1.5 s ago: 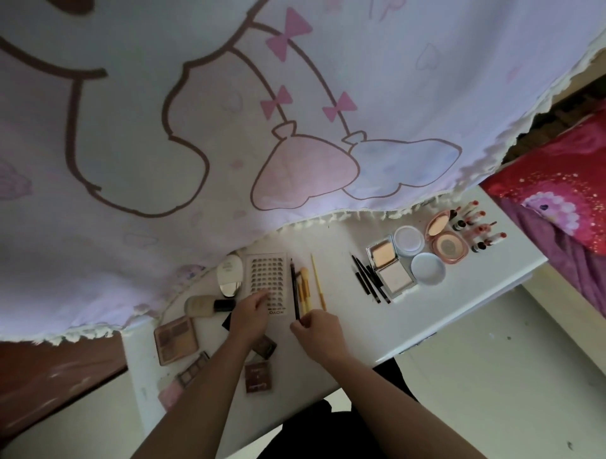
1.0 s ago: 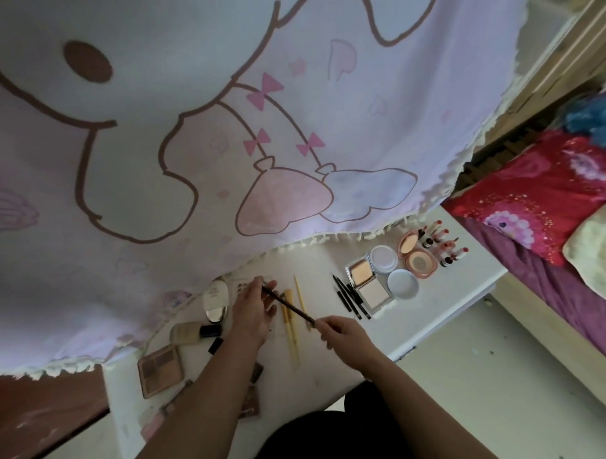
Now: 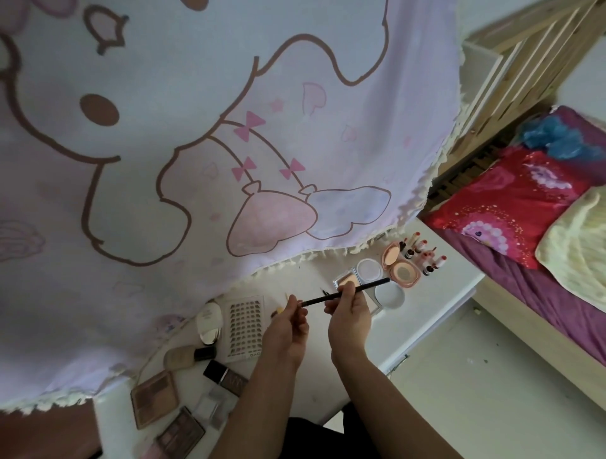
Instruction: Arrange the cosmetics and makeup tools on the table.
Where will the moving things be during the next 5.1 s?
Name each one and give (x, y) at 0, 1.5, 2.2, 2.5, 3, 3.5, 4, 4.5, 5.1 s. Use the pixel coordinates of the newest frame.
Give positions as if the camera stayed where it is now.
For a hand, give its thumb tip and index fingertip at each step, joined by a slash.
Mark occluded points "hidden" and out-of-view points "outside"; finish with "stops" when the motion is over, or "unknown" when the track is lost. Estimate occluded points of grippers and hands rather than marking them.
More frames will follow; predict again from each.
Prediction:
long black eyebrow pencil: (339, 294) (337, 305) (327, 318) (334, 315) (325, 308) stops
thin yellow makeup brush: (294, 317) (294, 317) (294, 317) (294, 317) (294, 317) (295, 327) (318, 308) hidden hidden
pair of yellow makeup brushes: (284, 328) (284, 328) (284, 328) (284, 328) (284, 328) (284, 328) (288, 333) (318, 318) (315, 324)
left hand: (297, 298)/(303, 304) (289, 291)/(289, 288) (315, 308)/(320, 312) (323, 300)/(327, 305) (259, 330)/(262, 327) (267, 340)/(268, 334) (285, 333)/(281, 334) (319, 322)/(317, 326) (298, 317)/(298, 327)
right hand: (354, 283)/(336, 291) (329, 303)/(328, 283) (340, 344)/(342, 337) (347, 339)/(351, 335) (322, 330)/(303, 316) (306, 317)/(298, 314) (324, 313)/(323, 311) (334, 333)/(335, 335) (339, 329)/(335, 328)

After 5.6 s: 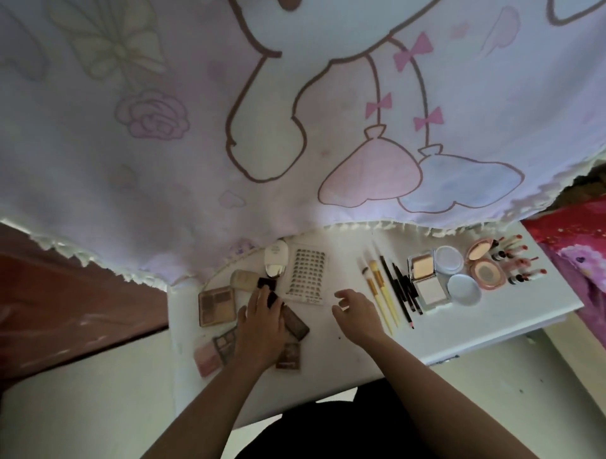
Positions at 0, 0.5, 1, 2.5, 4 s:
dark square foundation bottle: (294, 324) (288, 317) (336, 282) (342, 309) (345, 235)
square black cap: (274, 301) (271, 301) (331, 260) (249, 274) (322, 249)
clear false eyelash tray: (307, 274) (307, 274) (309, 274) (299, 305) (299, 305)
left hand: (281, 312)/(277, 297) (253, 339)/(253, 317) (280, 310)/(301, 275) (245, 261)/(249, 273) (313, 257)/(306, 239)
right hand: (335, 305)/(336, 294) (290, 330)/(299, 322) (335, 290)/(335, 295) (351, 289)/(343, 323) (358, 249)/(358, 219)

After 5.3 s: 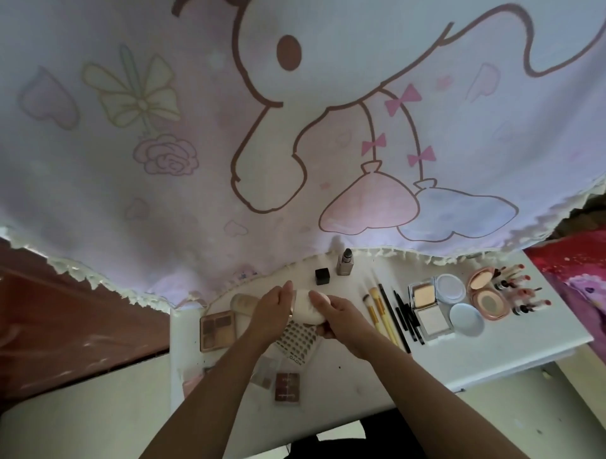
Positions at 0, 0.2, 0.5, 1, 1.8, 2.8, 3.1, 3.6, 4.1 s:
clear false eyelash tray: (298, 339) (298, 339) (298, 339) (298, 339) (298, 339) (299, 327) (286, 321) stops
white oval bottle: (311, 307) (312, 303) (316, 307) (326, 309) (361, 285) (348, 282) stops
white cap with gold rim: (287, 303) (288, 301) (292, 304) (291, 306) (329, 294) (324, 294) stops
beige foundation bottle: (244, 304) (244, 304) (244, 304) (244, 304) (244, 304) (248, 306) (241, 299) (252, 313) (281, 314)
round black cap: (265, 310) (265, 310) (265, 310) (265, 310) (265, 310) (268, 311) (261, 296) (273, 312) (297, 310)
left hand: (290, 280)/(293, 305) (288, 283)/(296, 304) (292, 280)/(296, 303) (289, 279)/(294, 303) (330, 295)/(325, 289) (246, 324)/(261, 296) (246, 309)/(254, 292) (252, 331)/(260, 299) (284, 316)/(286, 300)
right hand: (310, 294)/(306, 309) (310, 302)/(308, 297) (314, 306)/(310, 297) (322, 323)/(321, 301) (355, 292)/(363, 278) (316, 334)/(322, 319) (304, 339)/(299, 327) (308, 340)/(296, 323) (299, 289)/(298, 301)

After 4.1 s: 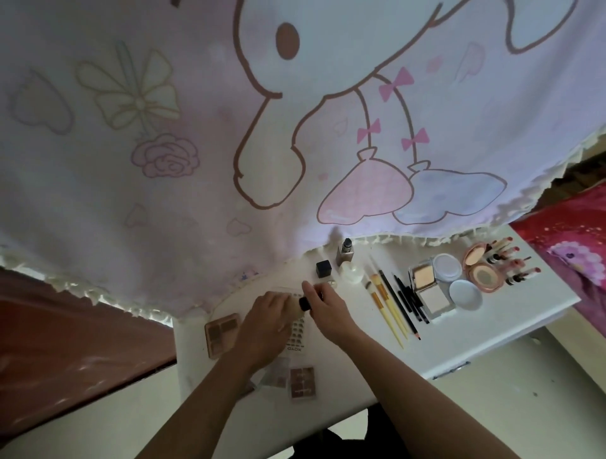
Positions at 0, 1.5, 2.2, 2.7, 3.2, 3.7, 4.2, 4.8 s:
clear false eyelash tray: (294, 329) (294, 329) (294, 329) (294, 329) (294, 305) (276, 305) (271, 313) (271, 313)
beige foundation bottle: (291, 309) (362, 315) (326, 296) (359, 291) stops
round black cap: (306, 303) (377, 315) (395, 302) (402, 303) (346, 307) (336, 295) (334, 302) (334, 302)
small square brown compact: (303, 382) (303, 382) (303, 382) (303, 382) (303, 382) (303, 382) (303, 385) (295, 344)
left hand: (294, 310)/(294, 295) (355, 322)/(371, 321) (341, 303)/(328, 304) (368, 295)/(360, 283) (298, 331)/(298, 318) (266, 335)/(274, 313) (247, 382)/(248, 368) (293, 334)/(303, 340)
right hand: (306, 282)/(306, 295) (385, 300)/(376, 304) (398, 296)/(397, 298) (393, 306)/(402, 298) (341, 315)/(342, 308) (338, 317)/(331, 303) (311, 401)/(300, 363) (296, 372)/(297, 327)

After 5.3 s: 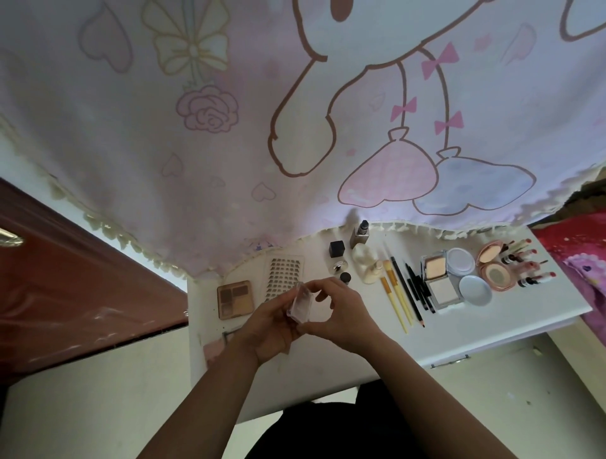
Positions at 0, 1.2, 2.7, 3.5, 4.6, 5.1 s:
small square brown compact: (301, 303) (311, 309) (319, 304) (329, 314) (321, 302) (324, 299)
left hand: (304, 293)/(312, 292) (313, 297)/(319, 299) (325, 320)/(324, 286) (332, 336)/(336, 297) (324, 300)/(324, 296) (328, 296)/(334, 297)
right hand: (297, 329)/(303, 286) (312, 327)/(304, 295) (335, 303)/(329, 289) (329, 312)/(326, 309) (331, 320)/(331, 269) (325, 321)/(322, 276)

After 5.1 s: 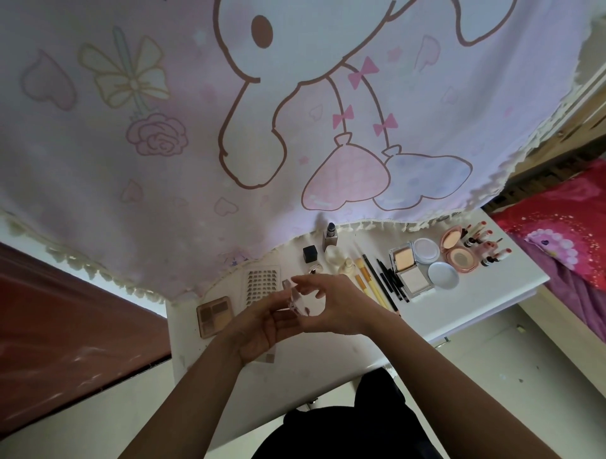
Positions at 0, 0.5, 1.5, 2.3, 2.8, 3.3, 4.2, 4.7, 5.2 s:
small square brown compact: (294, 299) (293, 297) (303, 399) hidden hidden hidden hidden hidden hidden
translucent white eyeshadow case: (266, 354) (266, 354) (266, 354) (266, 354) (262, 345) (273, 306) (273, 280) (272, 294) (276, 298)
left hand: (295, 296)/(303, 297) (290, 294)/(297, 296) (278, 300)/(280, 298) (255, 311)/(257, 314) (232, 350)/(237, 350) (234, 327)/(238, 317) (273, 304)/(266, 277) (277, 318)/(272, 269) (281, 321)/(277, 274)
right hand: (295, 319)/(290, 278) (295, 316)/(285, 285) (320, 295)/(312, 291) (310, 310)/(302, 307) (263, 361)/(272, 329) (275, 314)/(275, 306) (272, 278)/(270, 267) (267, 289)/(271, 277) (275, 290)/(270, 283)

